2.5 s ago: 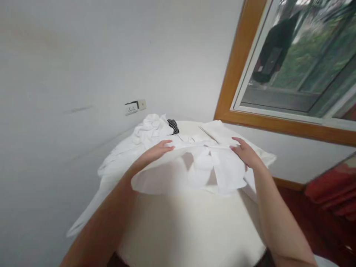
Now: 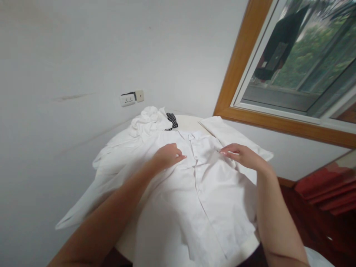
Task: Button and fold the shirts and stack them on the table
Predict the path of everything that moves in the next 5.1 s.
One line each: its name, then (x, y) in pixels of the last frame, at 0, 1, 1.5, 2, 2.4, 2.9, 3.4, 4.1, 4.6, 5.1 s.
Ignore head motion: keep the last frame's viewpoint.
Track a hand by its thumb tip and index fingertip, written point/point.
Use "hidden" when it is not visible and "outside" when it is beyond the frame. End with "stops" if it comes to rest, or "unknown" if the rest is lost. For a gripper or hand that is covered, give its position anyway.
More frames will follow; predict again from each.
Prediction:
white button-up shirt: (197, 193) (198, 193) (196, 195) (196, 197) (198, 197) (198, 199) (200, 199) (198, 197) (196, 203) (192, 203)
left hand: (185, 158)/(180, 161) (182, 161)/(185, 154) (179, 169)/(171, 170) (188, 160)/(186, 151) (183, 156)/(179, 147) (189, 161)/(190, 157) (197, 173)/(194, 159) (197, 167)/(196, 156) (195, 182)/(197, 167) (189, 158)/(189, 151)
right hand: (224, 155)/(220, 155) (209, 167)/(207, 154) (190, 167)/(193, 155) (194, 158)/(195, 151) (195, 159)/(198, 150) (196, 156)/(199, 148) (199, 151)/(202, 145) (196, 150)/(200, 143) (197, 161)/(199, 154) (197, 159)/(199, 150)

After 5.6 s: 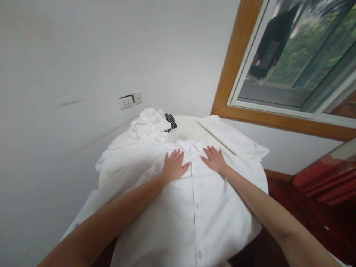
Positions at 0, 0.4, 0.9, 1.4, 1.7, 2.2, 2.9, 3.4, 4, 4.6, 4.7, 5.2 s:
white button-up shirt: (195, 203) (191, 205) (198, 204) (197, 204) (197, 205) (199, 199) (198, 192) (195, 190) (196, 192) (195, 194) (197, 192) (197, 191)
left hand: (187, 161)/(184, 151) (180, 167)/(178, 157) (184, 166)/(183, 156) (184, 166)/(182, 154) (183, 164)/(180, 153) (184, 155)/(183, 148) (182, 140)/(177, 143) (179, 139)/(183, 135) (190, 153)/(188, 145) (189, 152)/(187, 143) (189, 154)/(186, 144) (187, 157)/(186, 148)
right hand: (198, 160)/(201, 151) (206, 164)/(207, 154) (209, 168)/(209, 157) (210, 168)/(210, 157) (210, 168)/(210, 158) (206, 154)/(208, 149) (207, 139)/(207, 140) (203, 138)/(205, 139) (203, 138)/(205, 138) (196, 153)/(199, 145) (196, 152)/(199, 144) (200, 153)/(201, 146)

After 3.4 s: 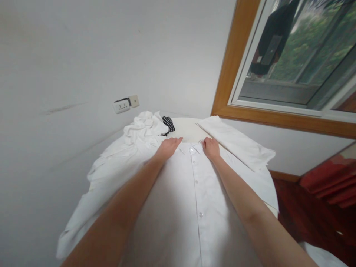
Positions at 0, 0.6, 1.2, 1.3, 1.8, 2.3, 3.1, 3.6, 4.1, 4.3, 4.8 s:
white button-up shirt: (196, 199) (197, 202) (196, 203) (198, 201) (198, 200) (198, 204) stops
left hand: (177, 144)/(181, 139) (189, 158)/(187, 150) (188, 157)/(186, 148) (189, 160)/(185, 148) (186, 163)/(185, 153) (175, 154)/(175, 148) (139, 165)/(135, 164) (148, 151)/(142, 155) (181, 155)/(183, 159) (172, 158)/(176, 158) (169, 166)/(173, 160)
right hand: (203, 141)/(205, 142) (203, 141)/(206, 141) (196, 159)/(199, 149) (196, 157)/(199, 148) (200, 158)/(202, 150) unknown

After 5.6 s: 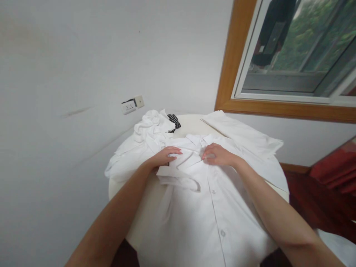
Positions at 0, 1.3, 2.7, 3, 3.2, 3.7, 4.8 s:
left hand: (178, 158)/(181, 155) (178, 157)/(181, 154) (159, 169)/(162, 168) (163, 167)/(165, 160) (165, 163)/(168, 160) (161, 168)/(164, 167) (174, 178)/(176, 179)
right hand: (206, 161)/(203, 160) (220, 168)/(216, 169) (234, 167)/(233, 167) (220, 165)/(215, 163) (214, 168)/(210, 165) (226, 155)/(223, 157) (215, 165)/(217, 167)

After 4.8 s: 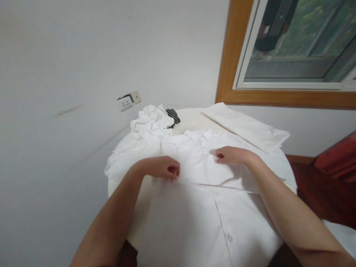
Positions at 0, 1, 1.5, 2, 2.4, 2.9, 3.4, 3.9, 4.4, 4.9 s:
left hand: (174, 177)/(177, 178) (157, 135)/(159, 135) (156, 179)/(161, 165) (152, 177)/(156, 169) (156, 173)/(162, 164) (149, 173)/(154, 168) (154, 175)/(158, 166) (152, 183)/(158, 181) (156, 138)/(153, 142) (159, 140)/(157, 138)
right hand: (218, 162)/(219, 163) (210, 156)/(210, 156) (212, 158)/(210, 159) (211, 159)/(210, 159) (211, 159)/(210, 160) (211, 159)/(212, 163) (210, 161)/(214, 163) (213, 160)/(216, 162) (223, 159)/(225, 160) (218, 157)/(221, 157)

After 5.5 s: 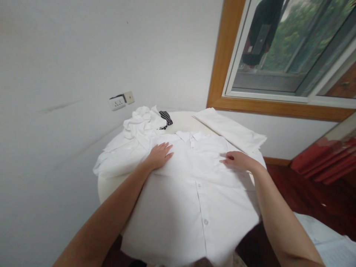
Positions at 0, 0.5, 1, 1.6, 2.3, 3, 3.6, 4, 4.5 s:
white button-up shirt: (196, 187) (196, 187) (197, 188) (196, 189) (197, 188) (193, 194) stops
left hand: (171, 154)/(172, 146) (170, 152)/(169, 143) (166, 151)/(166, 143) (179, 157)/(180, 149) (180, 160)/(179, 149) (175, 165)/(174, 153) (175, 165)/(174, 153) (176, 160)/(174, 151) (176, 157)/(176, 148)
right hand: (221, 160)/(227, 164) (229, 155)/(231, 160) (231, 168)/(235, 170) (219, 184)/(214, 169) (235, 147)/(235, 149) (235, 149)/(236, 150) (230, 142)/(231, 142) (203, 143)/(202, 141) (213, 154)/(211, 149)

